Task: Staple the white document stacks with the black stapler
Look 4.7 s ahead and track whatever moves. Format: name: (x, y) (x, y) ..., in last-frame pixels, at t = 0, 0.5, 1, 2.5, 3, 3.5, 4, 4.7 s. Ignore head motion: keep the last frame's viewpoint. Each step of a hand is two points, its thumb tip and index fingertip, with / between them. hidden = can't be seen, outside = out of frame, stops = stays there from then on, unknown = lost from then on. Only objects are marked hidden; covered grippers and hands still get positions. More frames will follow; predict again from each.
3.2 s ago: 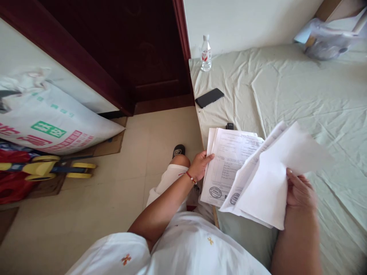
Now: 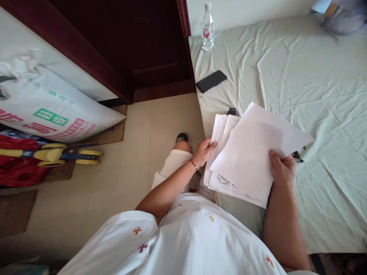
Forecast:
left hand: (219, 142)/(220, 142) (217, 142)/(220, 147) (218, 143)/(219, 150) (216, 142)/(216, 151) (216, 142)/(213, 152) stops

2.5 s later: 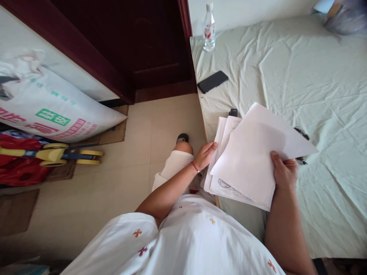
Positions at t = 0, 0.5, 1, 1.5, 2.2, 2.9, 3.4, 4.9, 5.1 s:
stack of white documents: (252, 157) (250, 156) (250, 157) (247, 157) (252, 155) (247, 156) (247, 156) (249, 160) (245, 161)

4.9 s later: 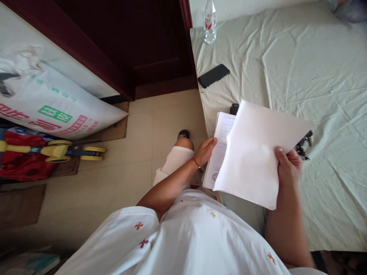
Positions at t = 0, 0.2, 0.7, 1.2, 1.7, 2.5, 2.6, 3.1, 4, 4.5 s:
stack of white documents: (250, 155) (245, 157) (244, 157) (243, 157) (242, 157) (238, 154) (238, 154) (237, 149) (250, 165) (259, 176)
left hand: (218, 138)/(219, 146) (217, 138)/(212, 148) (219, 139)/(214, 148) (218, 139)/(217, 148) (218, 139)/(216, 148) (217, 138)/(215, 147) (217, 138)/(215, 147) (213, 135)/(218, 137) unknown
right hand: (276, 148)/(276, 146) (268, 148)/(268, 146) (264, 148)/(265, 146) (262, 149)/(262, 145) (261, 150)/(262, 145) (259, 149)/(256, 145) (257, 149)/(254, 147) (260, 149)/(273, 135) unknown

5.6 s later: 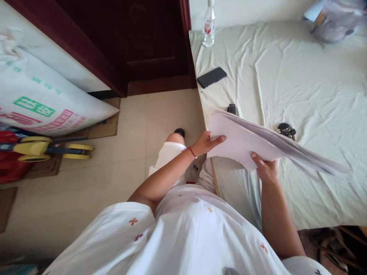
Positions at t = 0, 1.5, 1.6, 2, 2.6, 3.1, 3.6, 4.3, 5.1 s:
stack of white documents: (258, 143) (235, 161) (236, 161) (242, 160) (242, 161) (241, 166) (243, 163) (249, 161) (250, 162)
right hand: (252, 153)/(256, 148) (247, 169)/(244, 175) (249, 169)/(246, 176) (252, 171)/(250, 177) (261, 165)/(255, 165) (260, 165)/(254, 166) (260, 160)/(259, 164) (265, 158)/(262, 162) (267, 159)/(264, 162)

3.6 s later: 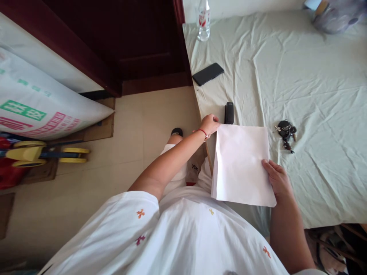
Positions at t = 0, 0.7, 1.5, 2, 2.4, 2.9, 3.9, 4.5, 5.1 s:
stack of white documents: (243, 163) (248, 162) (250, 163) (255, 168) (254, 161) (234, 151) stops
left hand: (219, 126)/(218, 122) (224, 122)/(224, 119) (221, 120)/(233, 121) (226, 128)/(224, 120) (223, 143)/(216, 151) (212, 136)/(208, 143) stops
right hand: (260, 161)/(259, 165) (265, 158)/(262, 162) (267, 160)/(264, 163) (276, 169)/(270, 170) (274, 165)/(267, 166) (259, 153)/(256, 156) (257, 153)/(256, 156) stops

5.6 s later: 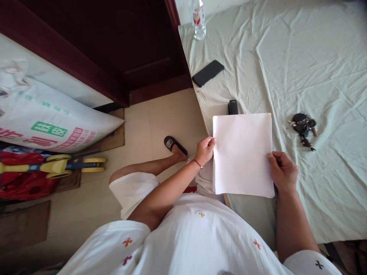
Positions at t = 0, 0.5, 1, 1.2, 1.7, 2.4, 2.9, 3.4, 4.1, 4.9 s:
left hand: (217, 138)/(213, 146) (217, 138)/(213, 147) (217, 138)/(212, 147) (217, 138)/(213, 147) (217, 139)/(213, 146) (220, 151)/(214, 156) stops

